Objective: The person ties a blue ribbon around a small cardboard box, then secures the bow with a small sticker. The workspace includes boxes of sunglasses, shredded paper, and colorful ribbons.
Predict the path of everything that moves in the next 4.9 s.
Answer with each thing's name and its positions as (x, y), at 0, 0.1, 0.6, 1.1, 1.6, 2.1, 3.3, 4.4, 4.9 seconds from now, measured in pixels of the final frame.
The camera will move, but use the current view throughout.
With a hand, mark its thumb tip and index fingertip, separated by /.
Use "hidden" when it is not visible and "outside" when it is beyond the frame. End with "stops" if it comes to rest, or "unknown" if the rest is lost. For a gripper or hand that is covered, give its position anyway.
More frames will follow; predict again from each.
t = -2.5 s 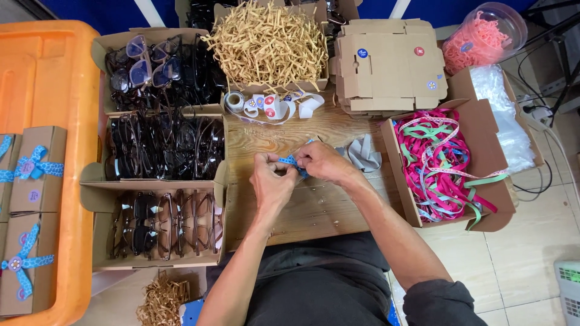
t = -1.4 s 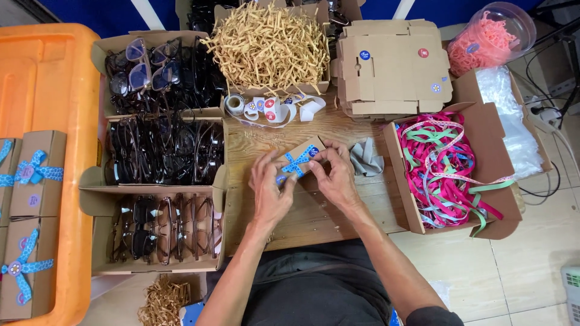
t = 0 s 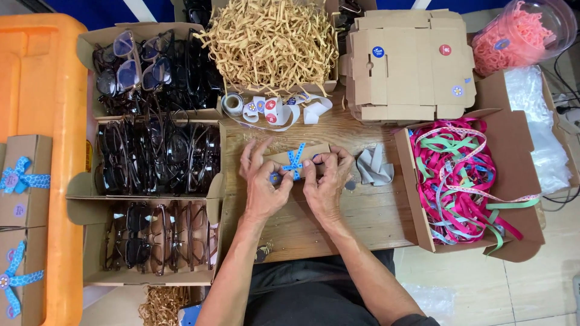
left hand: (291, 174)/(284, 176) (292, 175)/(284, 176) (294, 174)/(287, 173) (291, 180)/(286, 180) (292, 178)/(288, 177) (296, 165)/(291, 166) (298, 170)/(291, 173) (293, 163)/(287, 164) (289, 164)/(285, 165)
right hand: (306, 162)/(318, 165) (306, 162)/(317, 165) (307, 161)/(316, 164) (307, 161)/(315, 164) (310, 161)/(317, 165) (310, 163)/(310, 164) (314, 167)/(304, 168) (295, 178)/(303, 177) (296, 173)/(303, 177)

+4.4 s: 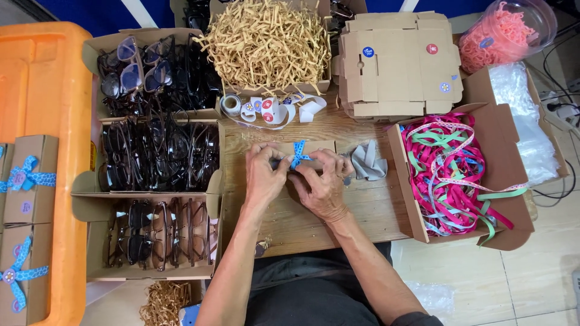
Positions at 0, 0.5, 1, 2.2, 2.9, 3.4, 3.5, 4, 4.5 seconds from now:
left hand: (289, 159)/(284, 161) (286, 160)/(282, 162) (292, 158)/(283, 160) (300, 155)/(283, 159) (295, 155)/(282, 154) (288, 149)/(286, 155) (297, 148)/(293, 147) (306, 151)/(297, 144) (308, 152)/(306, 153)
right hand: (291, 172)/(299, 171) (292, 167)/(298, 171) (295, 165)/(299, 168) (312, 157)/(314, 156) (313, 156)/(318, 153) (304, 170)/(313, 169) (307, 170)/(315, 167) (321, 159)/(321, 159) (318, 149)/(312, 143)

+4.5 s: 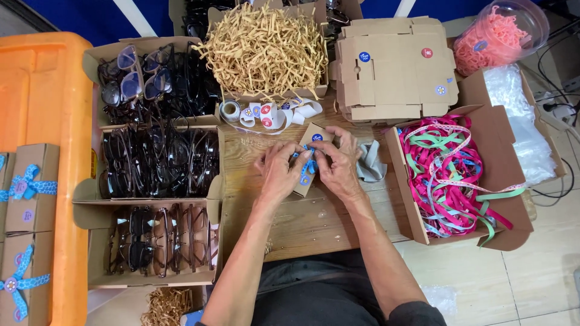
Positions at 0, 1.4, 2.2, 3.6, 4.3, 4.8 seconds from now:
left hand: (307, 155)/(305, 155) (310, 152)/(304, 162) (310, 160)/(307, 159) (309, 163)/(305, 160) stops

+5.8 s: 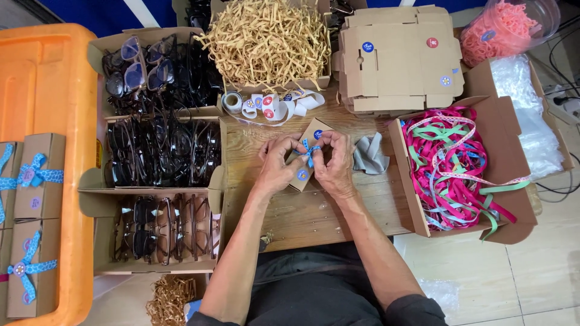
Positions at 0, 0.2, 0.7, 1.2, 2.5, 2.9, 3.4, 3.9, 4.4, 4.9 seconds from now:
right hand: (317, 150)/(323, 135) (317, 150)/(323, 134) (316, 150)/(322, 135) (319, 150)/(324, 137) (311, 164)/(321, 156) (312, 164)/(316, 157) (313, 164)/(316, 156) (312, 165)/(314, 157) stops

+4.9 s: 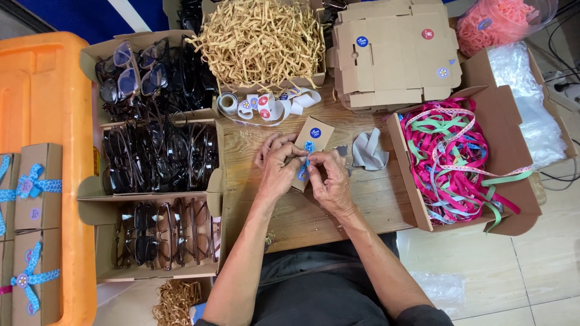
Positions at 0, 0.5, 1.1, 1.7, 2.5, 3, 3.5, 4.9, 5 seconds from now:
left hand: (304, 159)/(307, 153) (303, 159)/(307, 154) (302, 155)/(300, 146) stops
right hand: (310, 165)/(308, 158) (310, 166)/(307, 161) (311, 166)/(310, 159) (312, 167)/(311, 157) (310, 168)/(310, 162) (309, 141)/(309, 134) (319, 144)/(320, 136) (311, 148)/(322, 142) (314, 145)/(323, 141)

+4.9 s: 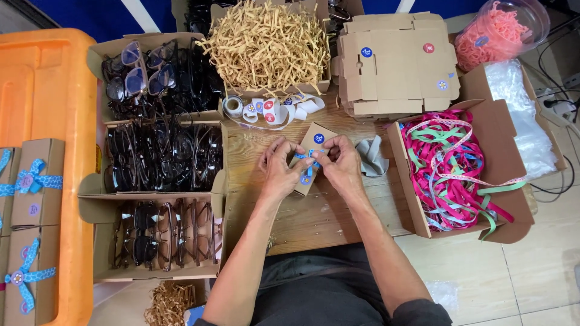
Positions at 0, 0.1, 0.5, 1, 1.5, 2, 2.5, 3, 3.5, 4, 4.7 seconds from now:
left hand: (313, 161)/(303, 154) (313, 161)/(303, 154) (309, 153)/(299, 153) (306, 149)/(296, 151) (312, 156)/(297, 152) (311, 157)/(297, 152) (311, 155)/(298, 151) (312, 160)/(298, 153) (313, 156)/(297, 152) (315, 155)/(298, 151) (320, 198)/(298, 169)
right hand: (314, 153)/(325, 148) (318, 151)/(326, 147) (317, 151)/(327, 149) (319, 148)/(325, 150) (317, 166)/(323, 163) (318, 165)/(319, 166) (322, 162)/(323, 162) (324, 146)/(333, 145) (314, 157)/(329, 150) (323, 167)/(332, 158) (336, 143)/(338, 127)

